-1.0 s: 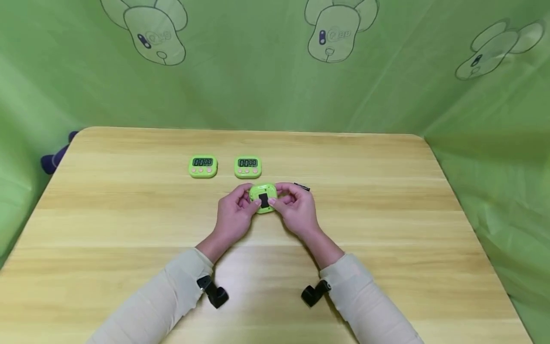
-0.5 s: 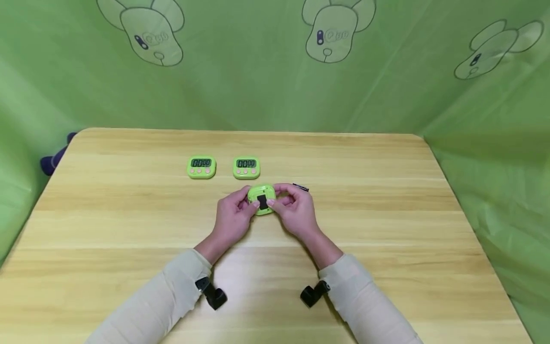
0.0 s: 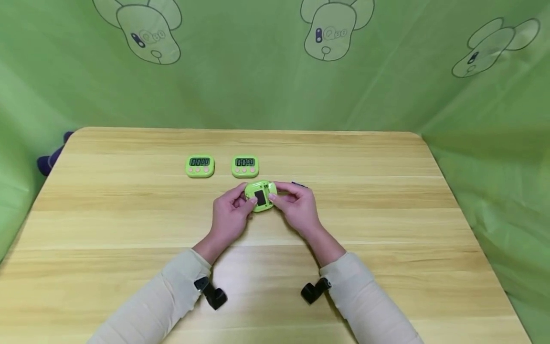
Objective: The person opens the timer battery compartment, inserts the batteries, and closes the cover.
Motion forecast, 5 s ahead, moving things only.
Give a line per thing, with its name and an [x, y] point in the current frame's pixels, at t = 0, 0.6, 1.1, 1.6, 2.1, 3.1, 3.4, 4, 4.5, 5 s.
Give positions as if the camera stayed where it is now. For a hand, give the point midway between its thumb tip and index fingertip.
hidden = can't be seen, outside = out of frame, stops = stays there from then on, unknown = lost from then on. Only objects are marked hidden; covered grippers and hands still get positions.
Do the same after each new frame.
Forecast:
green battery cover: [273, 192] [281, 195] [287, 203] [286, 209] stops
black battery: [298, 184] [298, 184] [298, 184] [299, 186] [300, 184] [265, 189] [264, 188] [266, 192] [263, 190] [263, 189]
right hand: [284, 191] [293, 196] [302, 203] [314, 186] [313, 184] [282, 194] stops

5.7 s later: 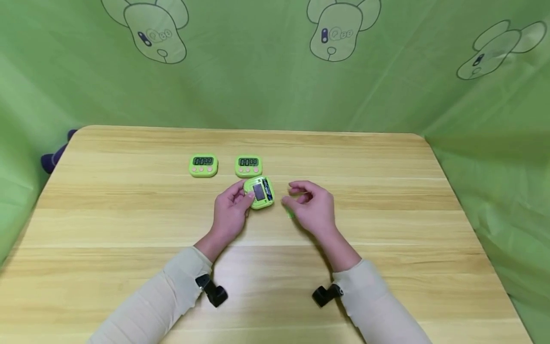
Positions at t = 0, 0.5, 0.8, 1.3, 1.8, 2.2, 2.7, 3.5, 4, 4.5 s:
green digital timer: [259, 192] [260, 193] [260, 194] [261, 194] [261, 196] [261, 196] [260, 194] [276, 185] [290, 172] [290, 168]
green battery cover: [291, 213] [284, 204] [285, 195] [273, 192] [270, 194] [270, 195] [269, 194] hidden hidden hidden
left hand: [267, 187] [268, 188] [268, 188] [269, 188] [269, 188] [268, 189] [266, 188] [281, 186] [295, 175] [297, 172]
right hand: [299, 192] [299, 203] [297, 195] [287, 189] [285, 188] [284, 192] [282, 189] [300, 189] [311, 177] [312, 172]

